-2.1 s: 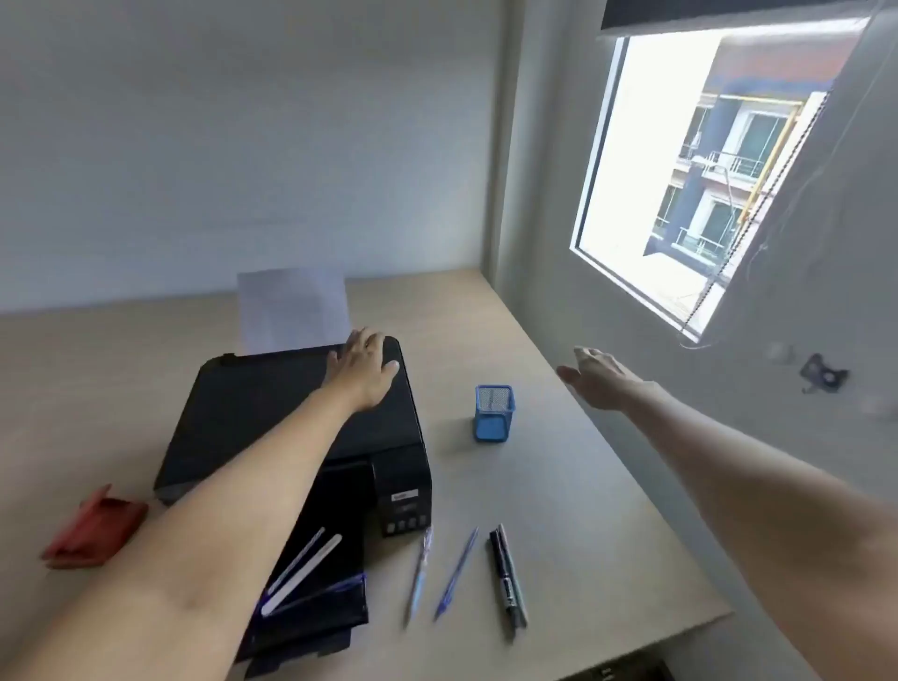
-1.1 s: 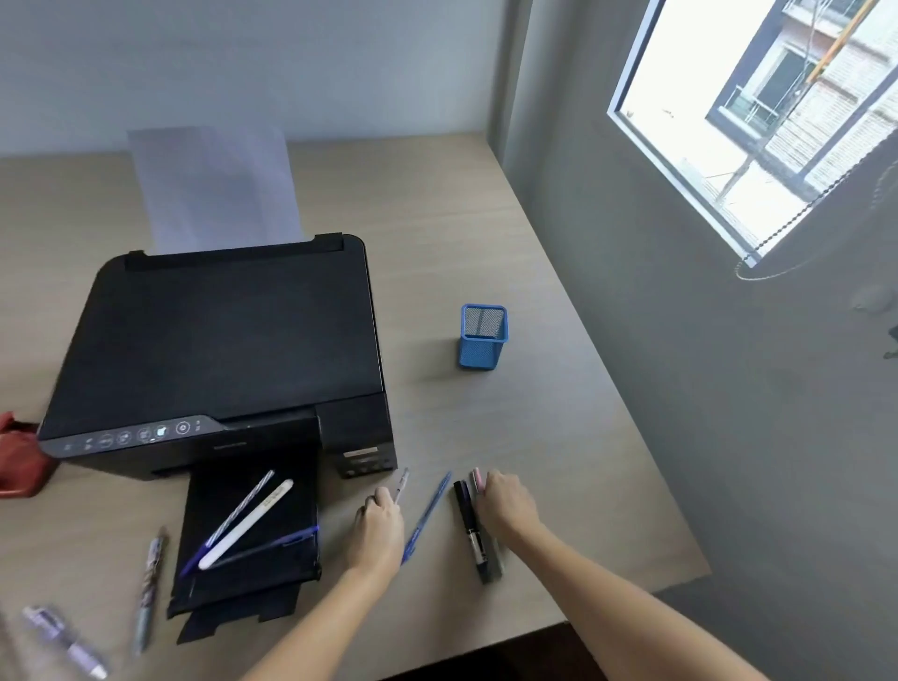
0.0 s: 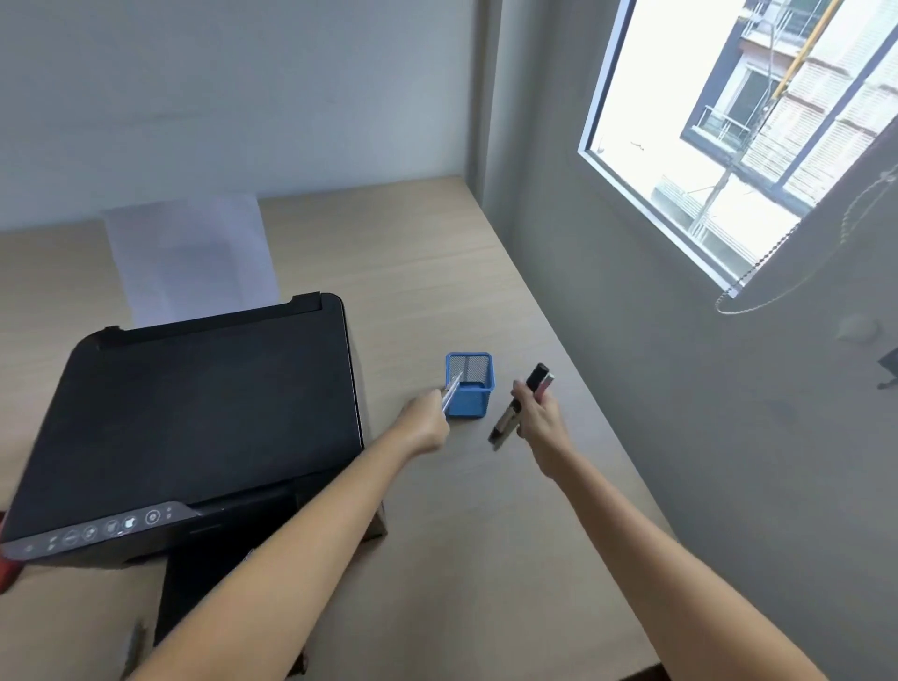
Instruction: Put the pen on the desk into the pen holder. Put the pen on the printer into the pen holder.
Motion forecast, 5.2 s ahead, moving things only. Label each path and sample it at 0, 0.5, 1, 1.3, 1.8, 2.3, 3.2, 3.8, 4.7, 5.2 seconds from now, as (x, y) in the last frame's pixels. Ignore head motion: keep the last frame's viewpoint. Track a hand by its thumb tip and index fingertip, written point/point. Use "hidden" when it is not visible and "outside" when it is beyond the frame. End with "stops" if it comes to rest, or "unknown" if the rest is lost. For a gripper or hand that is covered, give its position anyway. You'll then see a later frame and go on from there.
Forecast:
pair of light blue pens: (449, 395) (465, 384) (461, 380) (461, 380) (461, 380) (461, 380) hidden hidden hidden hidden
black marker and pink-tipped pen bunch: (521, 407) (489, 369) (477, 358) stops
white pen and blue-capped pen bunch: (217, 611) (217, 611) (217, 611) (217, 611) (225, 599) (233, 591) (421, 377) (458, 374) hidden hidden
dark blue ballpoint pen: (249, 635) (249, 635) (249, 635) (249, 635) (245, 637) (266, 631) (522, 373) (478, 383) stops
gray patterned pen: (133, 649) (133, 649) (133, 649) (133, 649) (133, 649) (133, 649) (133, 649) (133, 649) (133, 649) outside
left hand: (434, 415)/(435, 418) (454, 385)/(452, 377) (396, 392)/(394, 383) (173, 591)/(179, 601) (206, 596)/(205, 587) (233, 598)/(217, 588) (418, 387)/(428, 387) (440, 369)/(443, 368) outside outside
right hand: (516, 383)/(510, 401) (485, 371)/(484, 365) (478, 351)/(476, 336) (366, 508)/(362, 515) (277, 630)/(275, 612) (300, 619)/(301, 626) (546, 370)/(539, 378) (493, 360)/(493, 360) outside (97, 668)/(121, 642)

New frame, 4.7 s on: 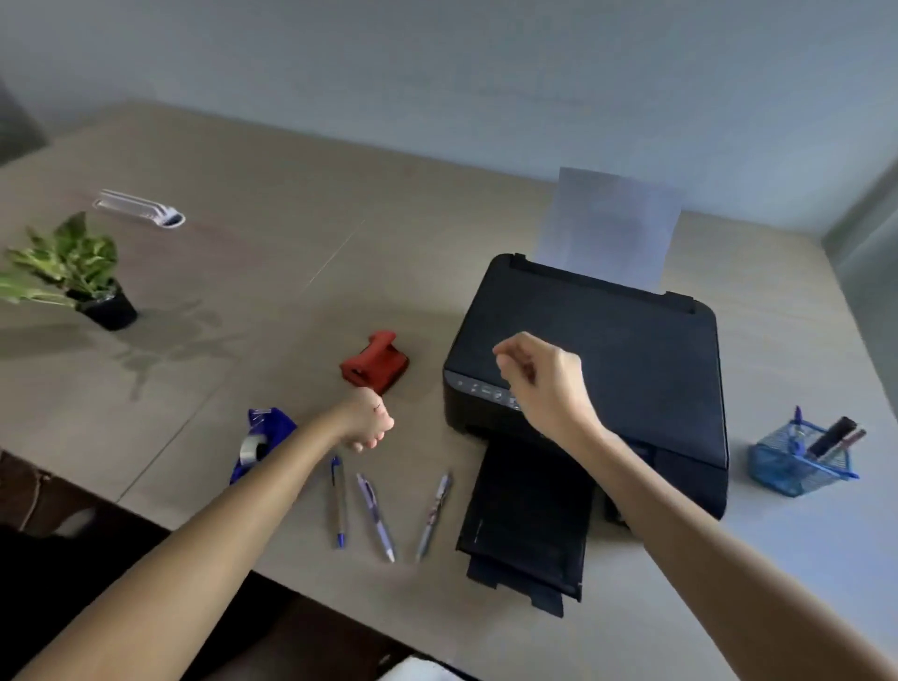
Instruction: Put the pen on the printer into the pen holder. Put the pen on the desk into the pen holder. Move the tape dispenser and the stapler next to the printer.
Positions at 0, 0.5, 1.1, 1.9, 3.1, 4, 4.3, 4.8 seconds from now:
blue pen and lilac pen bunch: (358, 510) (358, 508) (364, 478) (797, 357) (817, 416) (817, 416) (817, 416) hidden
gray patterned pen: (434, 515) (426, 528) (429, 496) outside (853, 421) (853, 421) (853, 421) hidden
blue tape dispenser: (261, 442) (261, 442) (261, 442) (261, 442) (261, 442) (261, 442) (261, 442) (277, 461)
left hand: (386, 423)/(384, 433) (327, 507)/(330, 503) (356, 468)/(357, 463) (806, 365)/(833, 358) (784, 403)/(818, 438) (779, 284)/(768, 307) (562, 268)/(568, 282) (287, 444)/(256, 436)
right hand: (506, 358)/(496, 357) (427, 487)/(434, 480) (427, 484)/(431, 485) outside (871, 438)/(822, 447) outside/(878, 361) (689, 269)/(681, 299) (372, 325)/(372, 326)

